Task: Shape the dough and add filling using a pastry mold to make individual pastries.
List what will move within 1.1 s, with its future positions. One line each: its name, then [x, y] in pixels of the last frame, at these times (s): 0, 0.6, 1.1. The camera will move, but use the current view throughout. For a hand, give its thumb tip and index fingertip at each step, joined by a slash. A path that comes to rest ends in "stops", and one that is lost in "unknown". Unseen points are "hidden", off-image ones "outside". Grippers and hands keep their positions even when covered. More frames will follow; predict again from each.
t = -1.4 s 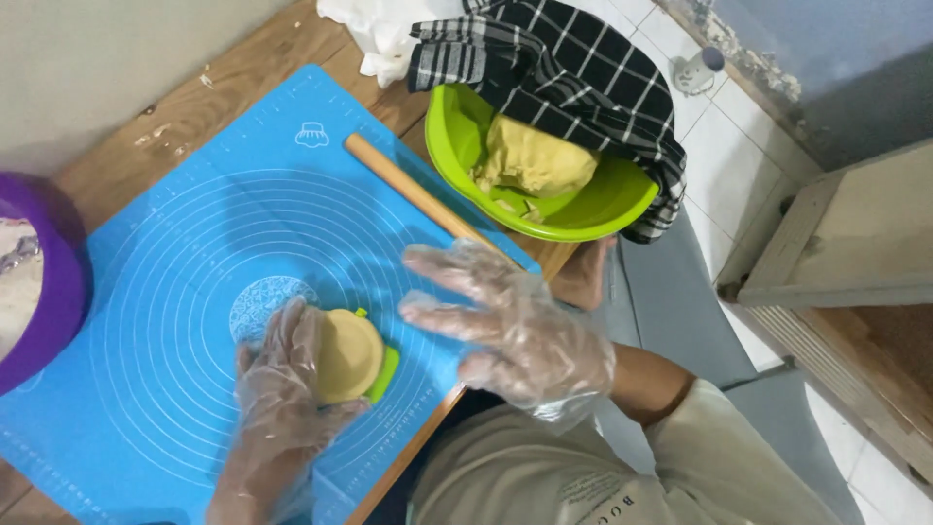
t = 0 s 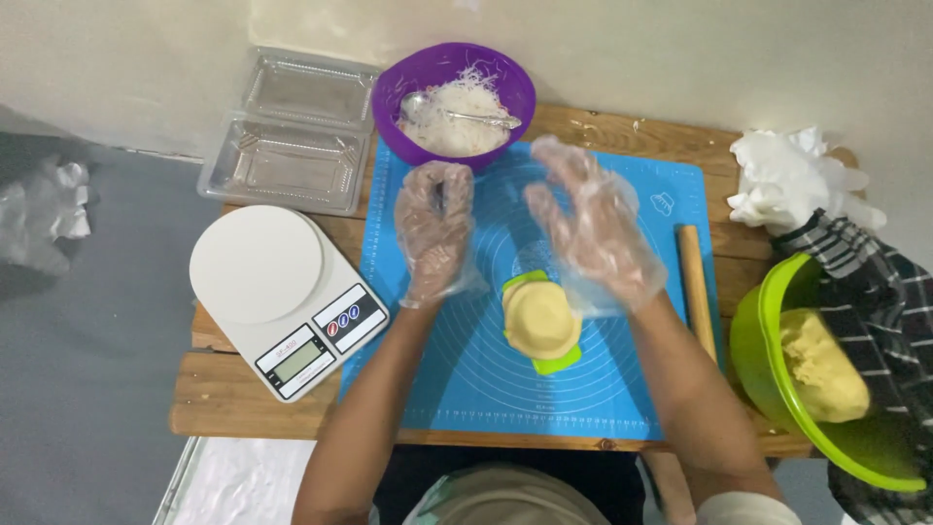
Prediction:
purple bowl of shredded filling: [453, 106] [466, 116] [560, 176]
left hand: [468, 182]/[462, 175] [440, 200]/[393, 162] [509, 248]/[476, 178]
right hand: [538, 201]/[526, 157] [532, 98]/[537, 90] [630, 145]/[652, 105]

